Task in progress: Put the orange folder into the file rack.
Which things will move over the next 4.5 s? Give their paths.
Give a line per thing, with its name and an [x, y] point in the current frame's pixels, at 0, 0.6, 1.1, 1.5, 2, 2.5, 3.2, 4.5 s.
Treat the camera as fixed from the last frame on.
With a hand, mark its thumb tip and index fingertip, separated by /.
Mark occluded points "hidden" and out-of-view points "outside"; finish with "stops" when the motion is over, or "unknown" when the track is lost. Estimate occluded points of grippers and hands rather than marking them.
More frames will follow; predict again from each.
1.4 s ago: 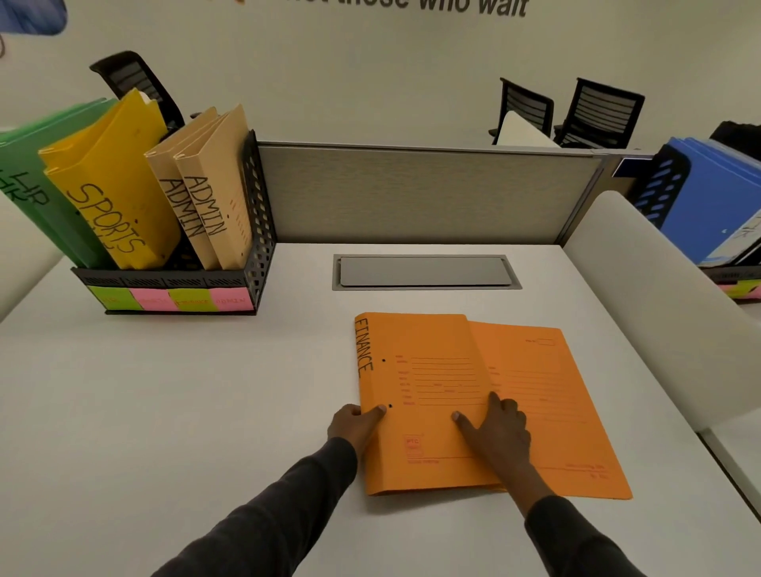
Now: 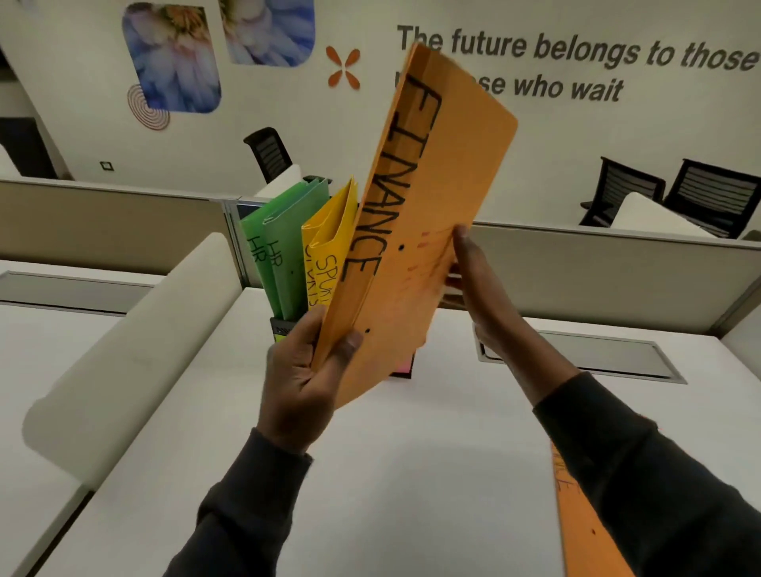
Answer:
orange FINANCE folder: [410, 214] [344, 182] [377, 215] [375, 216] [375, 219] [367, 218] [341, 202] [373, 231]
left hand: [350, 332]/[357, 315] [327, 275]/[325, 270] [371, 285]/[371, 270] [370, 281]/[369, 264] [367, 286]/[367, 272] [363, 287]/[360, 277] [332, 276]/[328, 265] [366, 295]/[366, 282]
right hand: [460, 222]/[440, 236] [372, 140]/[355, 156] [380, 119]/[377, 159] [379, 137]/[383, 169] [384, 143]/[387, 161] [364, 142]/[364, 151] [335, 92]/[341, 111] [377, 164]/[380, 159]

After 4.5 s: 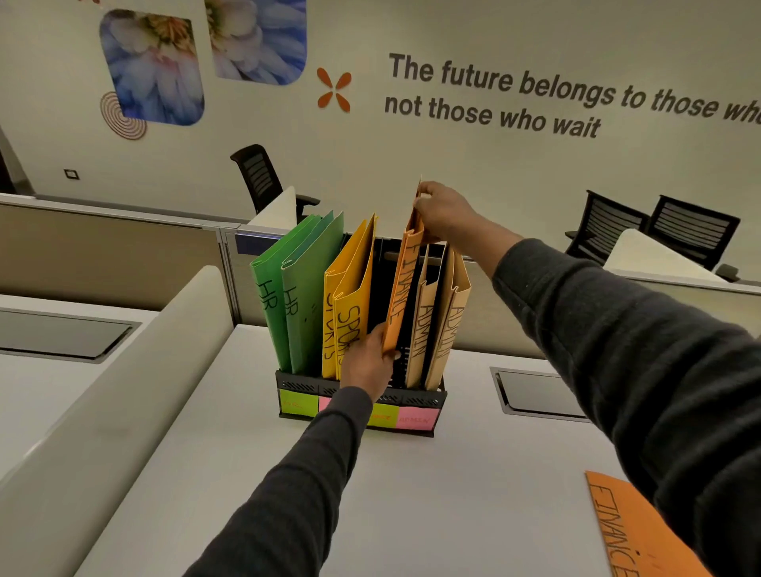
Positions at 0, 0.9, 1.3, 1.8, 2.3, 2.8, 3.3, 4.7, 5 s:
orange FINANCE folder: [404, 276] [380, 306] stops
orange FINANCE folder: [636, 533] [636, 533] outside outside [522, 397] [363, 285] [360, 253] [396, 313] [399, 318]
left hand: [395, 350]/[393, 334] [546, 542]/[526, 534] outside outside [550, 435]/[537, 410] [380, 376]/[393, 345] [355, 323]/[365, 304] [398, 374]/[390, 355] [412, 462]/[394, 435]
right hand: [419, 206]/[418, 198] [575, 537]/[576, 507] outside outside [632, 440]/[615, 428] [456, 266]/[419, 289] [411, 198]/[402, 222] [387, 283]/[414, 252] [432, 355]/[455, 311]

